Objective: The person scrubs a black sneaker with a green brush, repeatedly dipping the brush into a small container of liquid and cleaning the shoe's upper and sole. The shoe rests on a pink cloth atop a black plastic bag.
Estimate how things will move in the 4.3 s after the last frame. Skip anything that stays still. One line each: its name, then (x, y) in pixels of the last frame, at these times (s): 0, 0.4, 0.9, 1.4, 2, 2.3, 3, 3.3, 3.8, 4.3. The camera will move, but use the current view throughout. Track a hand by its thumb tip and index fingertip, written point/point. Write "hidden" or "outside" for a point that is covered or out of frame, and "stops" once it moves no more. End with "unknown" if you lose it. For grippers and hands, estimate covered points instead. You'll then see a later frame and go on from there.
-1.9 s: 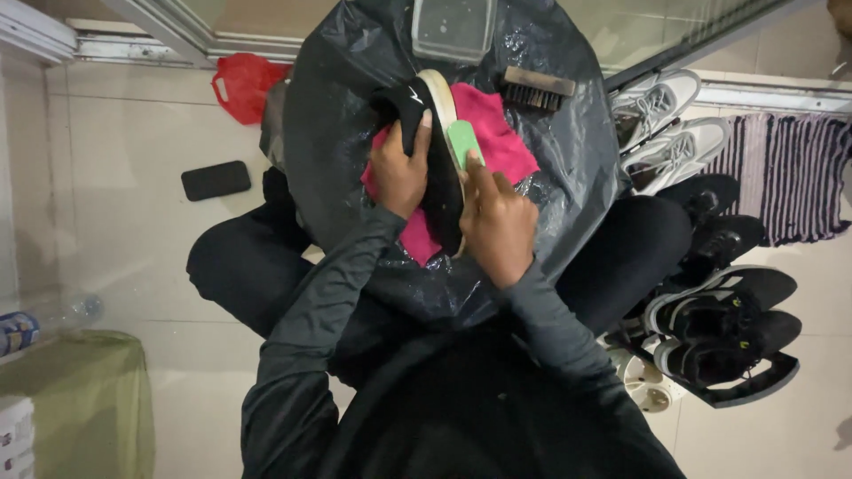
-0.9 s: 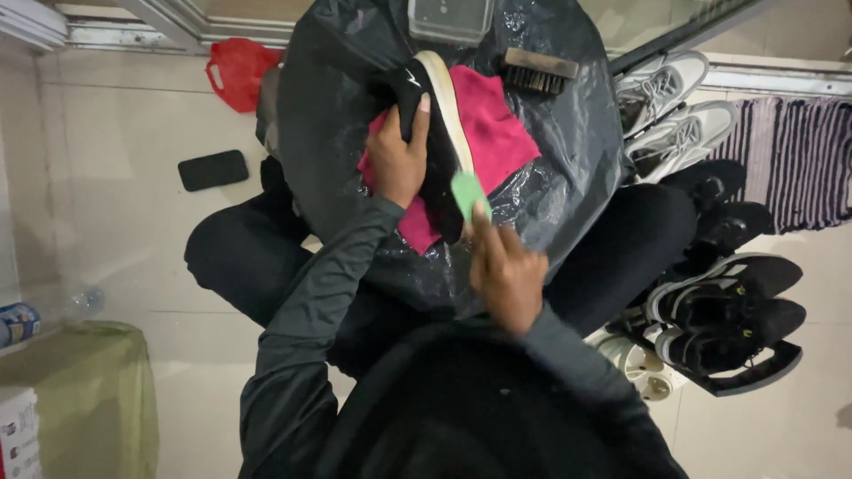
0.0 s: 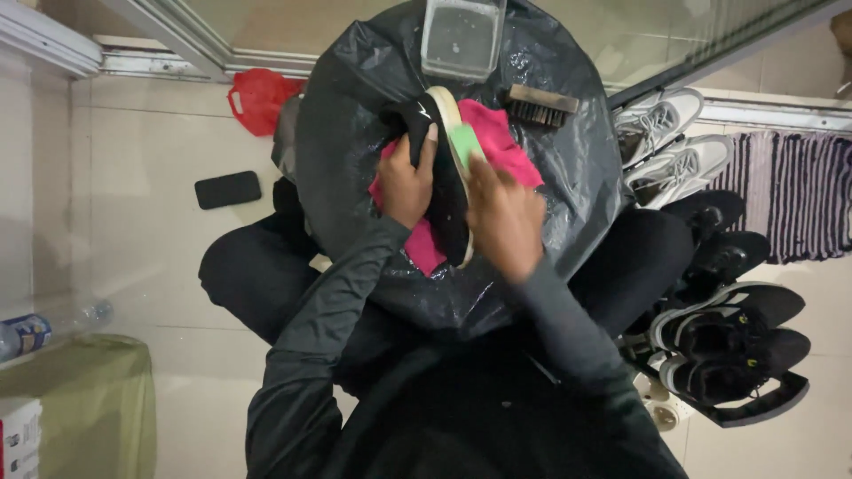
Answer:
green scrub brush: (469, 152) (470, 130) (471, 170) (476, 199) (472, 177) (447, 91) (467, 162) (478, 237) (479, 250) (440, 91)
right hand: (472, 183)/(470, 164) (472, 160)/(470, 138) (476, 201)/(472, 183) (487, 231)/(479, 213) (476, 206)/(473, 188) (455, 112)/(454, 102) (468, 193)/(467, 172) (486, 276)/(477, 248) (483, 282)/(479, 265) (447, 121)/(447, 107)

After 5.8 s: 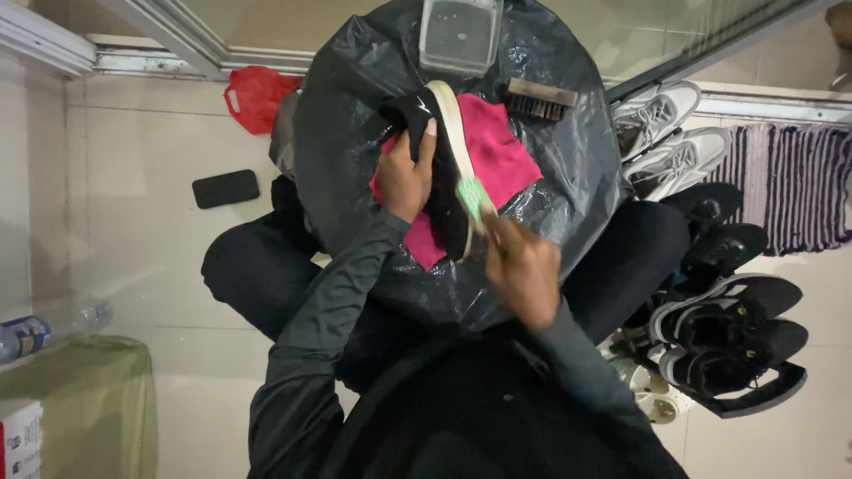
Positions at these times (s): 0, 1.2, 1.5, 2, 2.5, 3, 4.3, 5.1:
green scrub brush: (477, 204) (474, 170) (476, 264) (476, 215) (459, 274) (471, 258) (477, 280) (476, 281)
right hand: (483, 234)/(479, 219) (480, 204)/(477, 187) (487, 291)/(477, 271) (487, 244)/(476, 227) (471, 295)/(461, 281) (484, 273)/(475, 263) (500, 294)/(490, 286) (502, 296)/(488, 287)

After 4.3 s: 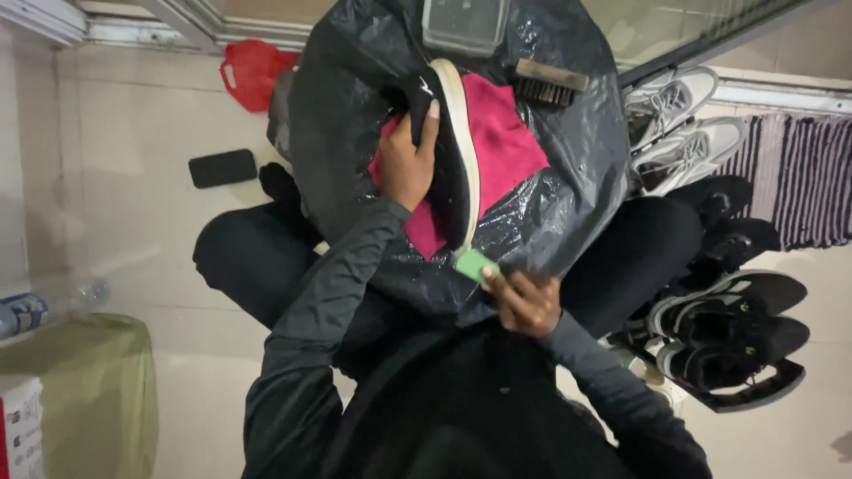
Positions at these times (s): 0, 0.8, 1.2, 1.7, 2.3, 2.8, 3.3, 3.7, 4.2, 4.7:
black sneaker with cream sole: (446, 152) (447, 153) (447, 152) (446, 151) (446, 151) (448, 153) (440, 138) (399, 112) (407, 99) (425, 76)
green scrub brush: (478, 269) (476, 270) (480, 269) (478, 254) (470, 268) (497, 237) (519, 5) outside (478, 173) (491, 202)
left hand: (434, 101)/(433, 121) (432, 107)/(430, 117) (433, 108)/(432, 115) (433, 103)/(433, 117) (435, 104)/(433, 118) (435, 116)/(428, 108) (419, 94)/(417, 90) (357, 66)/(368, 59) (360, 49)/(376, 49) (376, 19)/(392, 44)
right hand: (501, 285)/(491, 276) (503, 287)/(489, 277) (507, 289)/(490, 275) (506, 287)/(489, 263) (499, 292)/(480, 276) (529, 267)/(510, 250) (540, 31)/(526, 18) (486, 5)/(480, 0) (501, 196)/(493, 173) (518, 219)/(503, 201)

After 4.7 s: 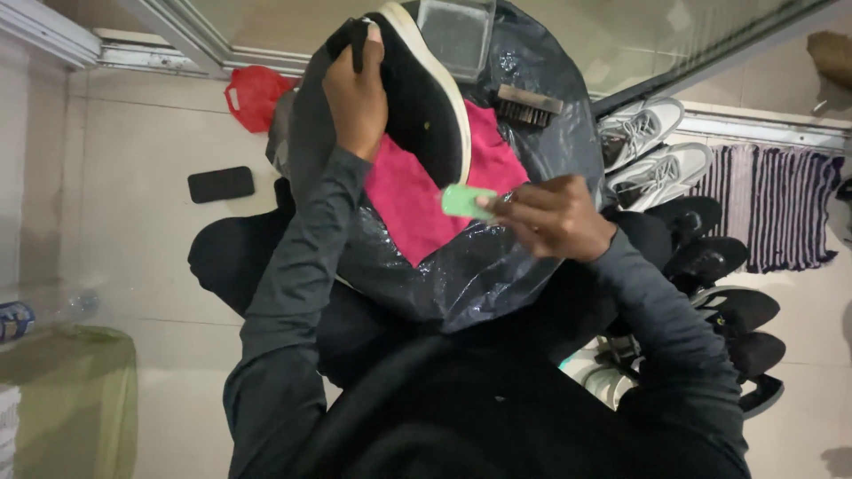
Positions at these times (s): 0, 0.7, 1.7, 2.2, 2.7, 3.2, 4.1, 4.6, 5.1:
black sneaker with cream sole: (415, 93) (429, 89) (439, 92) (445, 164) (450, 154) (450, 146) (421, 134) (448, 164) (458, 175)
green scrub brush: (473, 204) (487, 180) (486, 165) (492, 116) (494, 124) (487, 164) (476, 195) (479, 127) (509, 102)
left hand: (373, 41)/(387, 65) (406, 10)/(394, 50) (427, 16)/(413, 56) (427, 98)/(436, 140) (438, 98)/(435, 142) (437, 112)/(439, 145) (393, 88)/(406, 129) (437, 124)/(440, 145) (480, 163)/(475, 169)
right hand: (498, 220)/(484, 203) (517, 199)/(507, 198) (509, 187)/(500, 173) (516, 150)/(509, 149) (502, 154)/(498, 144) (492, 197)/(493, 183) (482, 224)/(478, 207) (489, 161)/(486, 150) (513, 137)/(512, 124)

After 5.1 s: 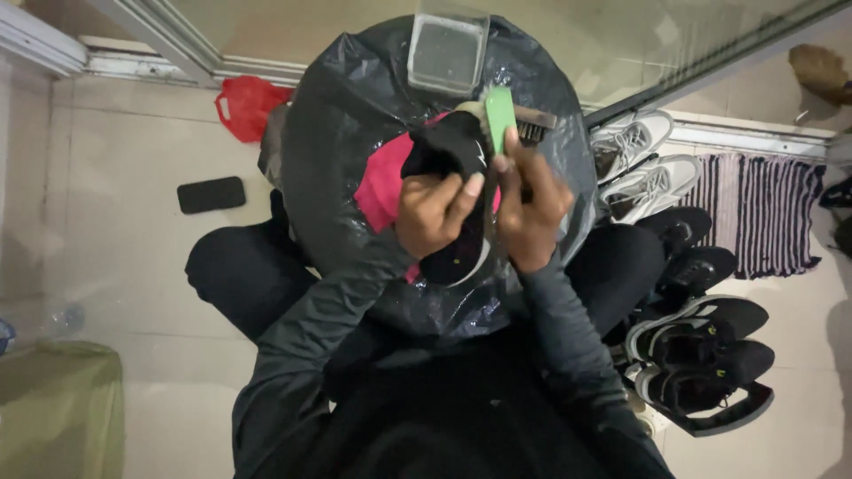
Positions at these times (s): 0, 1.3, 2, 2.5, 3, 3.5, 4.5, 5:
black sneaker with cream sole: (451, 194) (430, 169) (436, 174) (423, 170) (433, 198) (441, 186) (437, 186) (410, 168)
green scrub brush: (502, 122) (470, 196) (473, 214) (462, 206) (472, 168) (480, 135) (476, 154) (462, 243)
left hand: (473, 182)/(468, 188) (412, 128)/(414, 175) (426, 136)/(415, 181) (405, 124)/(412, 170) (435, 147)/(424, 189) (430, 144)/(426, 185) (431, 151)/(429, 190) (376, 117)/(401, 151)
right hand: (506, 157)/(504, 144) (477, 223)/(474, 216) (474, 237)/(475, 230) (468, 231)/(465, 230) (483, 202)/(477, 193) (493, 173)/(485, 161) (484, 183)/(478, 180) (482, 271)/(477, 270)

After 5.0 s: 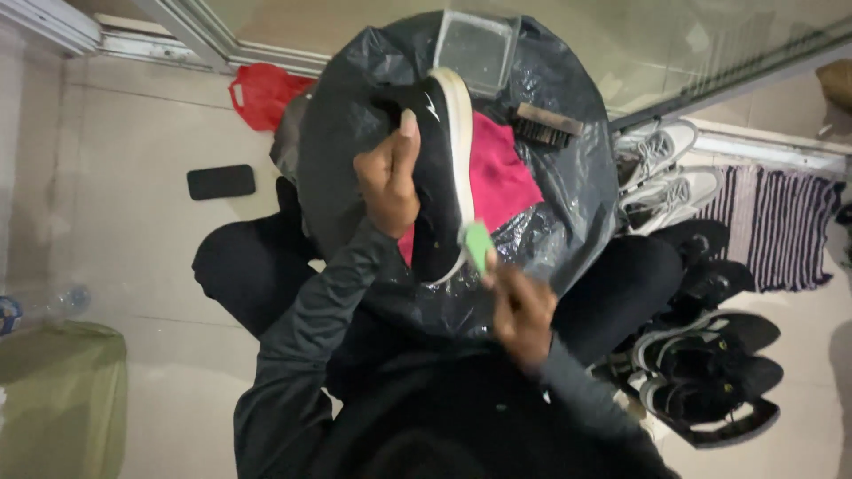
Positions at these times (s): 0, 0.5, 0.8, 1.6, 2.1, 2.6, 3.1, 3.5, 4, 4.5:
black sneaker with cream sole: (435, 174) (426, 178) (459, 204) (465, 166) (414, 158) (410, 156) (449, 190) (447, 186) (451, 152) (438, 140)
green scrub brush: (481, 250) (473, 250) (518, 133) (502, 49) (537, 123) (534, 147) (549, 159) (517, 188) (502, 198) (493, 207)
left hand: (405, 121)/(426, 156) (394, 116)/(421, 165) (448, 142)/(459, 181) (471, 198)/(457, 201) (429, 187)/(426, 198) (496, 194)/(477, 174) (436, 157)/(434, 167) (430, 155)/(432, 179) (439, 166)/(442, 181) (418, 154)/(414, 155)
right hand: (500, 280)/(495, 279) (482, 274)/(476, 266) (530, 157)/(519, 158) (513, 72)/(513, 41) (548, 139)/(548, 116) (543, 163)/(540, 135) (551, 180)/(552, 136) (517, 203)/(518, 176) (511, 208)/(514, 193) (499, 221)/(509, 204)

